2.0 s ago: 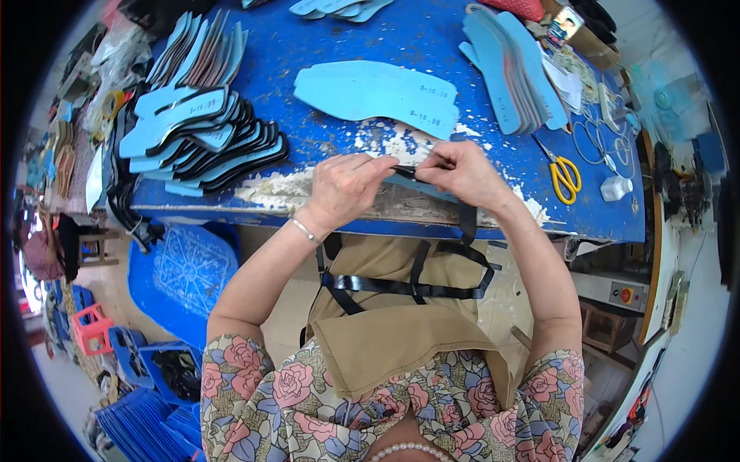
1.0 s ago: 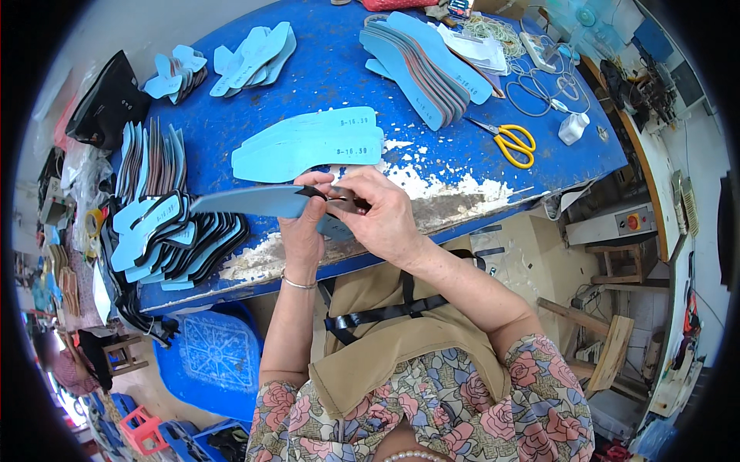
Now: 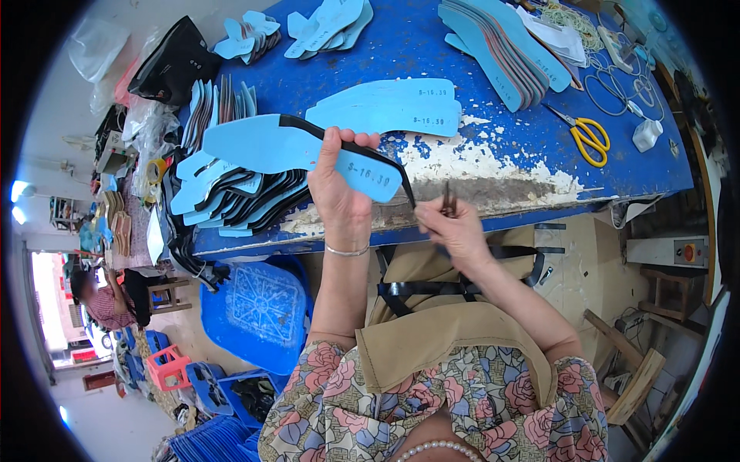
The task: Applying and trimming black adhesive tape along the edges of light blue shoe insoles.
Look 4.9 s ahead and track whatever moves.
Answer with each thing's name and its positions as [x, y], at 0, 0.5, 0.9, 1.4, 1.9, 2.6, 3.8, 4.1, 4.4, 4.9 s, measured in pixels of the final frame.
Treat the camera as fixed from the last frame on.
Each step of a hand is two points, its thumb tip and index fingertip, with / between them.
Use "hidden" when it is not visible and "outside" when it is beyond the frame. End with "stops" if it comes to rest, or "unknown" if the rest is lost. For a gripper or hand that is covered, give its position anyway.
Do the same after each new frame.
light blue shoe insole: [303, 154] [389, 200] [408, 250] [410, 253] [400, 261] [397, 249] [398, 229] [402, 229] [405, 230] [352, 204]
black adhesive tape strip: [409, 196] [480, 226] [518, 247] [525, 259] [515, 265] [517, 260] [480, 209] [482, 207] [486, 205] [504, 179]
small metal thread snips: [449, 201] [485, 153] [510, 168] [461, 220] [450, 271] [469, 257] hidden hidden hidden [490, 196]
left hand: [336, 132]/[344, 138] [403, 232]/[399, 197] [421, 225]/[417, 218] [426, 216]/[421, 211] [421, 229]/[417, 226] [405, 260]/[427, 245] [368, 188]/[383, 198] [372, 188]/[385, 199] [379, 188]/[390, 197] [323, 175]/[338, 182]
right hand: [419, 208]/[417, 209] [449, 172]/[448, 168] [473, 191]/[472, 187] [430, 229]/[430, 233] [427, 272]/[434, 264] [444, 272]/[445, 273] [448, 222]/[439, 216] [446, 225]/[445, 217] [448, 217]/[443, 206] [495, 192]/[479, 189]

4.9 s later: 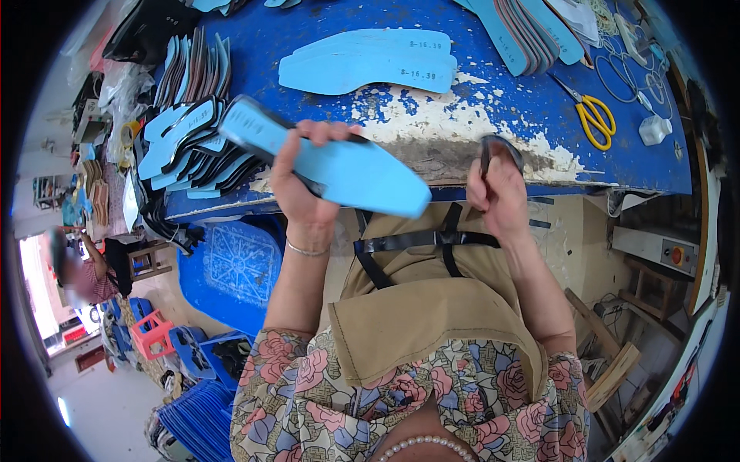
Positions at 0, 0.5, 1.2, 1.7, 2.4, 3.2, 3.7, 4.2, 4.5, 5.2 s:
light blue shoe insole: [326, 162] [379, 183] [364, 207] [379, 208] [192, 155] [180, 109] stops
black adhesive tape strip: [503, 148] [512, 217] [512, 217] [512, 217] [399, 246] [489, 240] [577, 281] [640, 286] [464, 217] [470, 157]
small metal thread snips: [484, 164] [438, 198] [459, 221] [444, 228] [475, 219] [660, 297] [699, 320] [644, 295] [470, 232] [513, 161]
left hand: [292, 129]/[310, 136] [393, 163]/[398, 170] [293, 142]/[344, 169] [308, 131]/[369, 123] [246, 155]/[226, 139] [454, 245]/[466, 226] [442, 250]/[459, 230] [457, 262]/[469, 226] [384, 197]/[468, 163] [468, 232]/[474, 245]
right hand: [491, 160]/[472, 154] [404, 201]/[426, 219] [432, 222]/[427, 218] [417, 242]/[414, 239] [448, 220]/[447, 224] [541, 212]/[540, 215] [698, 330]/[693, 327] unknown

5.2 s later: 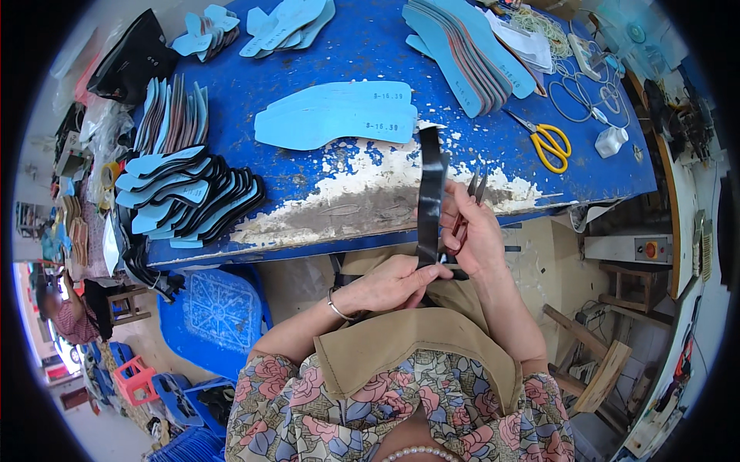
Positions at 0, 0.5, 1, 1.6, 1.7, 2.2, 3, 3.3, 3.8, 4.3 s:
light blue shoe insole: [334, 122] [334, 122] [334, 122] [334, 122] [334, 122] [334, 122] [326, 122] [328, 115] [360, 181] [379, 169]
black adhesive tape strip: [430, 202] [442, 212] [451, 223] [453, 244] [467, 255] [467, 267] [470, 214] [470, 222] [516, 214] [487, 239]
small metal thread snips: [472, 199] [477, 187] [514, 165] [541, 188] [532, 194] [604, 211] [427, 133] [473, 137] [599, 163] [523, 145]
left hand: [435, 267]/[443, 278] [430, 274]/[441, 268] [420, 274]/[433, 273] [428, 284]/[443, 261] [424, 274]/[449, 245] [366, 262]/[362, 262] [379, 133]/[373, 108] [379, 111]/[368, 105] [409, 197]/[408, 172] [347, 174]/[338, 162]
right hand: [464, 185]/[438, 184] [464, 171]/[445, 170] [493, 157]/[485, 156] [531, 176]/[518, 174] [512, 186]/[500, 188] [579, 211]/[579, 207] [425, 142]/[427, 145] [415, 149]/[413, 133] [563, 142]/[562, 136] [470, 172]/[469, 172]

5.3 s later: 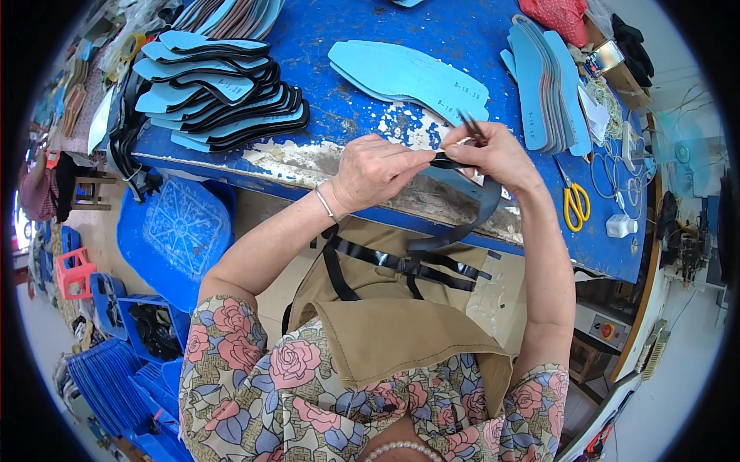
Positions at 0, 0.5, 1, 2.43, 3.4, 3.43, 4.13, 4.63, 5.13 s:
light blue shoe insole: [445, 176] [446, 169] [455, 92] [368, 156] [413, 245] [415, 247] [398, 237] [388, 233] [348, 143]
black adhesive tape strip: [483, 208] [465, 228] [472, 214] [453, 267] [489, 292] [489, 289] [478, 282] [475, 287] [545, 152]
small metal thread snips: [472, 129] [462, 173] hidden [491, 190] [439, 229] [439, 230] [424, 261] [433, 265] [680, 197]
left hand: [420, 165]/[431, 154] [431, 179]/[423, 165] [412, 134]/[407, 87] [398, 152]/[418, 153] [427, 208]/[422, 204] [431, 213]/[425, 207] [410, 255]/[414, 233] [396, 243]/[396, 232] [324, 71]/[336, 89]
right hand: [451, 153]/[452, 156] [461, 186]/[469, 183] [476, 166]/[480, 158] [456, 182]/[449, 174] [418, 225]/[414, 230] [413, 227]/[408, 233] [401, 258]/[403, 252] [407, 274]/[408, 277] [662, 181]/[652, 174]

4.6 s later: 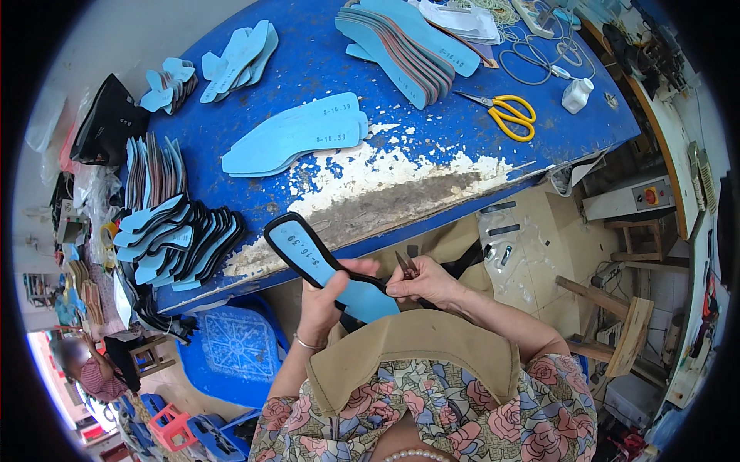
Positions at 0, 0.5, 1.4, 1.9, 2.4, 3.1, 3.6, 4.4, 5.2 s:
light blue shoe insole: [332, 273] [238, 241] [289, 241] [288, 244] [275, 253] [309, 250] [305, 252] [315, 270] [323, 276]
black adhesive tape strip: [462, 261] [414, 106] [340, 212] [357, 216] [439, 264] stops
small metal thread snips: [407, 268] [567, 10] hidden hidden [378, 208] [360, 254] [368, 247] [402, 242] [389, 270]
left hand: [351, 274]/[353, 264] [195, 213]/[209, 217] [246, 217]/[263, 220] [251, 219]/[267, 222] [251, 228]/[272, 222] [304, 231]/[310, 227] [310, 232]/[320, 232] [236, 227]/[273, 191] [257, 222]/[279, 225]
right hand: [388, 290]/[393, 291] [532, 17]/[522, 21] [346, 223]/[346, 224] [352, 232]/[355, 232] [365, 212]/[360, 224] [335, 262]/[346, 273] [352, 245]/[368, 264] [376, 257]/[384, 260] [368, 280]/[369, 284]

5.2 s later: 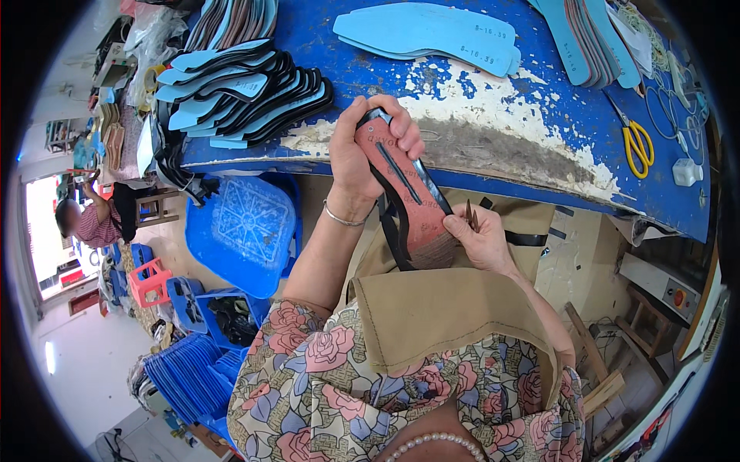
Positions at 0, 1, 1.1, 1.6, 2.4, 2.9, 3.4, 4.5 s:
light blue shoe insole: [219, 54] [219, 54] [219, 54] [219, 54] [198, 63] [241, 50] stops
light blue shoe insole: [408, 192] [416, 184] [420, 185] [422, 185] hidden hidden hidden hidden
black adhesive tape strip: [523, 239] [523, 239] [523, 239] [523, 239] [436, 220] [475, 231] [483, 230] [494, 236]
small metal thread snips: [472, 217] [478, 214] [480, 212] [479, 209] [524, 216] [575, 240] [550, 242] [552, 261]
left hand: [362, 99]/[391, 113] [362, 150]/[423, 129] [378, 149]/[426, 133] [386, 139]/[418, 123] [217, 72]/[212, 36] [242, 55]/[243, 26] [448, 207]/[474, 194] [402, 217]/[410, 220]
right hand: [447, 218]/[443, 221] [451, 214]/[449, 220] [454, 214]/[450, 220] [457, 210]/[451, 217] [504, 213]/[498, 214] [561, 233]/[556, 233] [538, 241]/[540, 237] [545, 255]/[544, 250]

